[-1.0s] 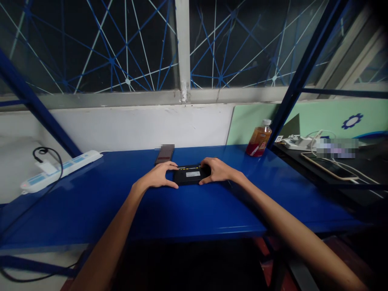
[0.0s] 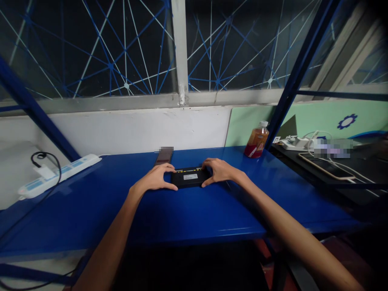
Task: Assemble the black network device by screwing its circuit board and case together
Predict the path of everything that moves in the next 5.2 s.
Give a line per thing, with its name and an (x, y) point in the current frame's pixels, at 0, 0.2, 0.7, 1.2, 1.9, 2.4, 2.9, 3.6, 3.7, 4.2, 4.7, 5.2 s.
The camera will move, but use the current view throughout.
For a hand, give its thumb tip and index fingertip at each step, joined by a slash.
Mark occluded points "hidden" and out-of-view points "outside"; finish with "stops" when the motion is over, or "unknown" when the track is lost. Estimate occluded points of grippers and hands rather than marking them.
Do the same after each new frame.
left hand: (176, 189)/(177, 173) (176, 188)/(177, 174) (177, 188)/(176, 173) (177, 186)/(176, 172) (177, 186)/(176, 172) (176, 187)/(175, 173) (178, 188)/(175, 173) (178, 188)/(174, 174) (178, 187)/(174, 174) (178, 187)/(174, 173) (178, 185)/(174, 172) (178, 185)/(180, 166)

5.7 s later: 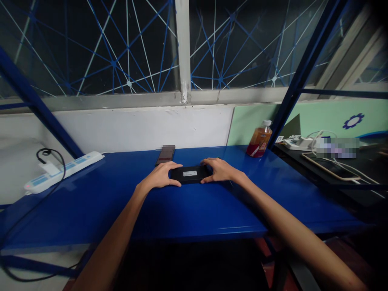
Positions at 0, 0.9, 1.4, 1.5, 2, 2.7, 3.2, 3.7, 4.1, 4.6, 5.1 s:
green and black screwdriver: hidden (223, 165) (221, 151) (221, 150) (220, 151) (216, 151) (217, 150) (218, 150) (227, 143) stops
left hand: (181, 184)/(184, 165) (206, 185)/(203, 166) (206, 186)/(203, 168) (206, 186)/(203, 168) (210, 184)/(209, 169) (206, 174)/(206, 176) (205, 171)/(206, 173) (205, 172)/(206, 173) (209, 171)/(211, 171) (206, 188)/(203, 168) (201, 176)/(199, 154)
right hand: (202, 183)/(200, 165) (213, 163)/(219, 161) (221, 141)/(224, 149) (220, 141)/(223, 148) (218, 142)/(222, 148) (218, 140)/(218, 144) (220, 139)/(220, 140) (221, 138)/(220, 142) (233, 131)/(231, 136) stops

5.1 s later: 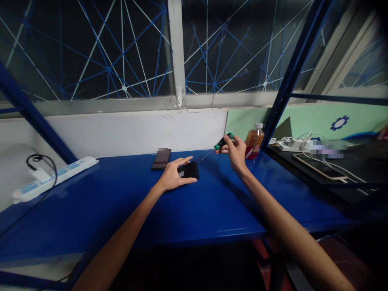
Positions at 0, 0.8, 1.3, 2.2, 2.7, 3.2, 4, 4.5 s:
right hand: (225, 135)/(225, 138) (224, 137)/(224, 138) (224, 138)/(223, 138) stops

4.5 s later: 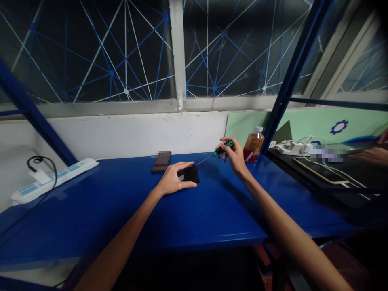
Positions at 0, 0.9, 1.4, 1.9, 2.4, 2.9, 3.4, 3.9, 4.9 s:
right hand: (222, 143)/(222, 140) (219, 145)/(222, 139) (218, 146)/(221, 144) (219, 145)/(220, 143) (219, 147)/(220, 141) (216, 149)/(219, 139) (218, 148)/(220, 140) (217, 146)/(220, 140) (215, 148)/(219, 140)

